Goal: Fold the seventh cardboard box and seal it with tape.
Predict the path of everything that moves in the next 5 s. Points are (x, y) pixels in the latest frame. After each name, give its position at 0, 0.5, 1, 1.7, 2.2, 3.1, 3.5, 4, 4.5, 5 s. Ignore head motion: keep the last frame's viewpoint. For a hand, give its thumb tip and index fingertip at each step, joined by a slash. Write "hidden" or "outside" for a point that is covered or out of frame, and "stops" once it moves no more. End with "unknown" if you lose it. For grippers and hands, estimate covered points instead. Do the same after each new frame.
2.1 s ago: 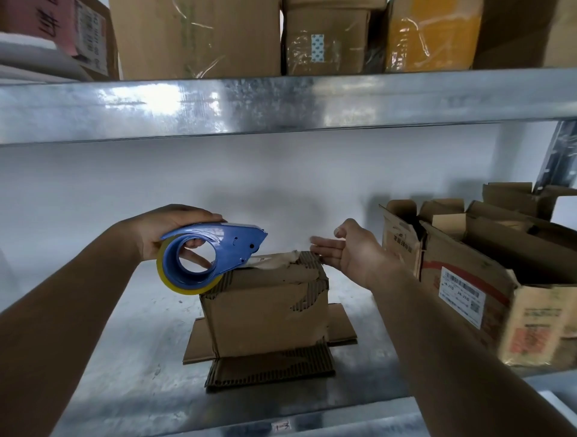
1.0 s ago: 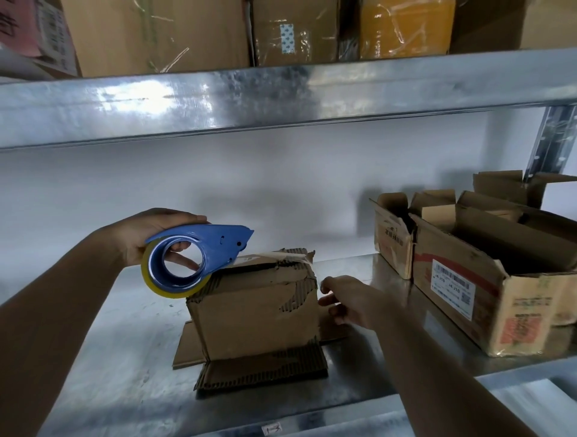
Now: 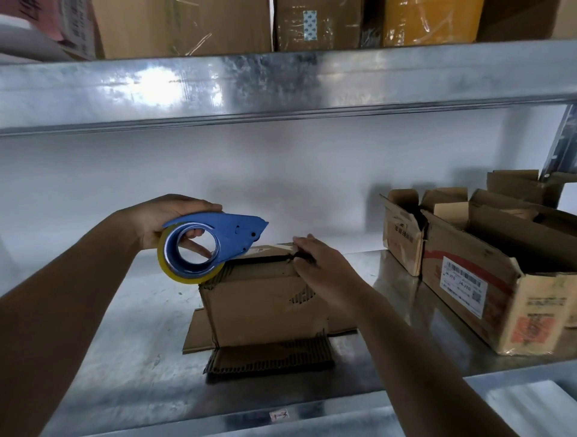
blue tape dispenser: (211, 244) (203, 234) (162, 249) (158, 262) (136, 271) (149, 275) (128, 286) (131, 297) (146, 301) (148, 303)
small brown cardboard box: (268, 305) (268, 305) (265, 305) (251, 309) (249, 309) (243, 309) (243, 309) (240, 310) stops
left hand: (219, 218)/(223, 217) (215, 203)/(214, 208) (164, 217)/(178, 218) (152, 233)/(174, 229) (128, 246)/(155, 237) (143, 252)/(157, 244) (120, 264)/(135, 254) (126, 275)/(141, 263) (143, 279)/(152, 270) (144, 281)/(153, 272)
right hand: (295, 259)/(292, 236) (301, 260)/(290, 240) (299, 258)/(290, 242) (218, 289)/(255, 237) (220, 283)/(260, 244) (226, 279)/(236, 247) (223, 276)/(235, 248) (194, 254)/(239, 252) (190, 273)/(197, 278) (187, 269)/(194, 245)

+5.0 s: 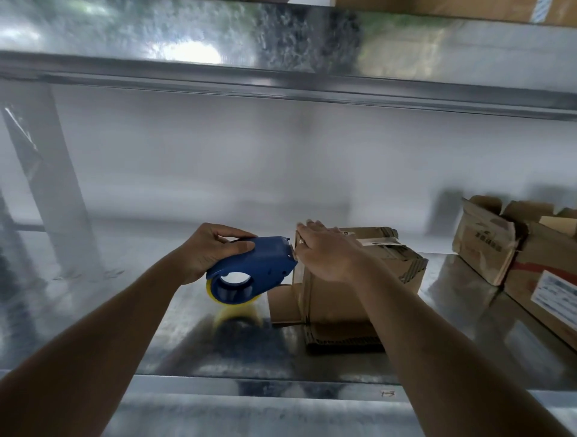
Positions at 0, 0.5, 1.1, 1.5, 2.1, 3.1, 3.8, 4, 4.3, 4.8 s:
blue tape dispenser: (251, 267) (247, 265) (239, 262) (234, 259) (227, 250) (240, 241) (257, 231) (260, 231) (241, 223) (241, 237)
small brown cardboard box: (352, 287) (351, 287) (352, 287) (359, 287) (335, 288) (325, 287) stops
left hand: (251, 245)/(255, 238) (252, 242)/(255, 234) (255, 244)/(254, 234) (241, 240)/(243, 230) (226, 229)/(234, 218) (225, 210)/(243, 206) (250, 215)/(260, 194) (252, 217)/(267, 190) (239, 205)/(254, 185) (238, 226)/(249, 205)
right hand: (299, 241)/(298, 219) (298, 242)/(297, 226) (302, 246)/(299, 237) (310, 265)/(310, 215) (303, 258)/(322, 233) (279, 239)/(269, 247) (311, 250)/(305, 241) (318, 244)/(317, 237) (356, 244)/(362, 241) (357, 260)/(382, 255)

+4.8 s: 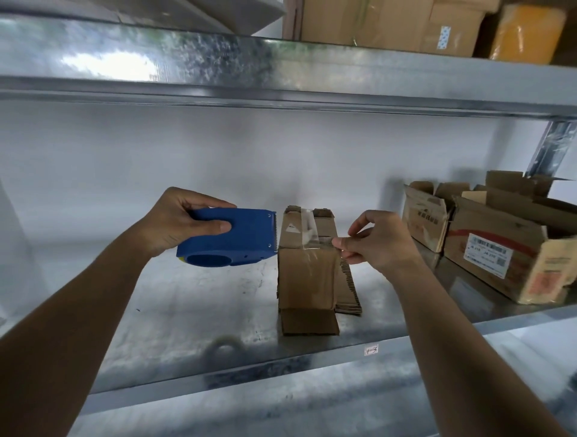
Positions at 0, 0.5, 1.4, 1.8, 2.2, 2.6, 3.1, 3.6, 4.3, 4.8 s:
blue tape dispenser: (229, 236) (238, 235) (246, 239) (247, 241) (246, 243) (213, 245) (229, 248) (240, 239) (231, 242) (245, 212)
left hand: (226, 226)/(232, 206) (235, 224)/(243, 205) (244, 226)/(250, 210) (244, 228)/(251, 212) (240, 230)/(248, 213) (209, 234)/(217, 213) (233, 249)/(235, 225) (248, 240)/(247, 215) (246, 235)/(242, 225) (251, 204)/(244, 196)
right hand: (334, 243)/(352, 236) (339, 245)/(356, 234) (343, 229)/(342, 225) (322, 246)/(321, 238) (308, 250)/(299, 237) (310, 248)/(296, 237) (281, 246)/(292, 251) (281, 243)/(291, 247) (278, 251)/(284, 245) (299, 240)/(299, 239)

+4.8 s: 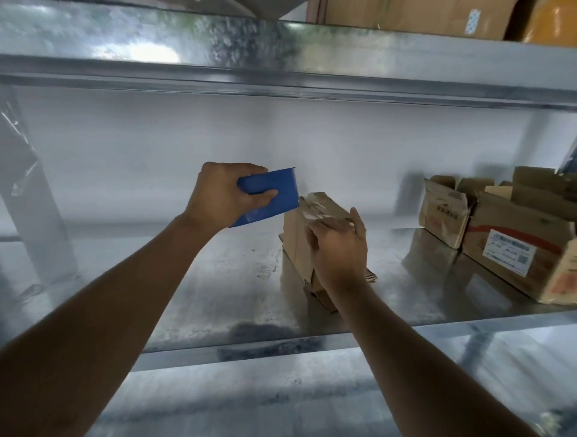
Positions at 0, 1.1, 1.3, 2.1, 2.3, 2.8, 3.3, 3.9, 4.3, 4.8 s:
blue tape dispenser: (263, 196) (263, 217) (257, 217) (232, 221) (237, 222) (245, 224) (254, 221) (249, 233) (261, 238) (277, 230)
small brown cardboard box: (317, 247) (345, 264) (358, 264) (301, 260) (308, 257) (311, 257) (320, 258) stops
left hand: (269, 189)/(263, 181) (267, 208)/(251, 187) (259, 208)/(244, 185) (228, 212)/(226, 193) (231, 213)/(229, 193) (239, 215)/(237, 195) (240, 204)/(239, 181) (230, 225)/(238, 191) (249, 229)/(253, 194) (272, 233)/(278, 192)
right hand: (314, 227)/(314, 227) (375, 241)/(365, 226) (326, 261)/(335, 209) (305, 252)/(309, 224) (327, 247)/(314, 221) (306, 248)/(311, 223) (320, 204)/(301, 204) (309, 227)/(296, 219) (328, 223)/(309, 232) (339, 236)/(336, 225)

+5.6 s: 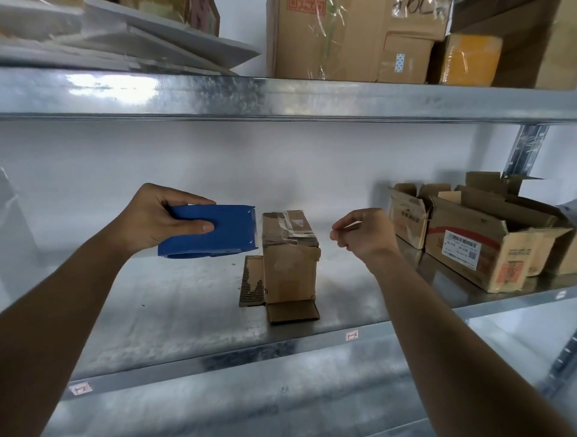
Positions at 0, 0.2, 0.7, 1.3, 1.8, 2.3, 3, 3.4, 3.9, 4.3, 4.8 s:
blue tape dispenser: (209, 231) (214, 235) (208, 234) (217, 238) (226, 244) (221, 253) (226, 255) (225, 257) (222, 248) (214, 242) (222, 257)
left hand: (206, 227)/(213, 202) (213, 235)/(220, 210) (204, 232)/(211, 205) (215, 235)/(223, 210) (224, 241)/(231, 216) (221, 250)/(228, 228) (225, 252)/(231, 231) (224, 252)/(229, 231) (218, 248)/(222, 223) (214, 243)/(219, 217) (218, 256)/(224, 234)
right hand: (339, 237)/(336, 233) (331, 242)/(332, 237) (333, 233)/(331, 221) (335, 234)/(345, 217) (338, 236)/(355, 221) (334, 238)/(346, 220) (322, 247)/(333, 241) (323, 252)/(328, 247) (287, 259)/(285, 235) (289, 256)/(285, 234) (283, 242)/(282, 238)

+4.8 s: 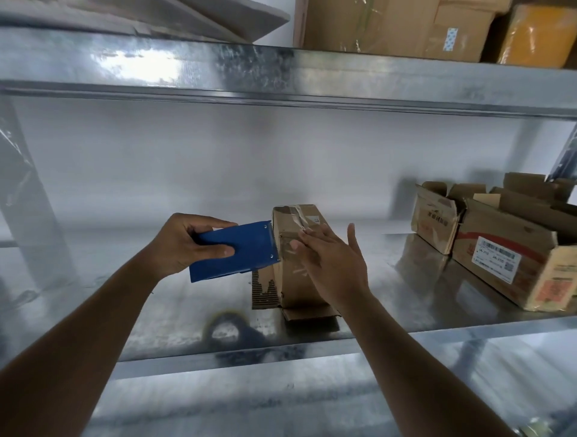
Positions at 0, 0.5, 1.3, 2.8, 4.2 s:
blue tape dispenser: (234, 250) (231, 252) (213, 247) (231, 248) (239, 293)
left hand: (229, 249)/(237, 226) (230, 252)/(242, 226) (213, 248)/(225, 222) (244, 244)/(243, 226) (289, 237)/(299, 222)
right hand: (299, 240)/(298, 233) (287, 242)/(293, 222) (288, 244)/(293, 225) (274, 239)/(289, 230) (330, 238)/(330, 225)

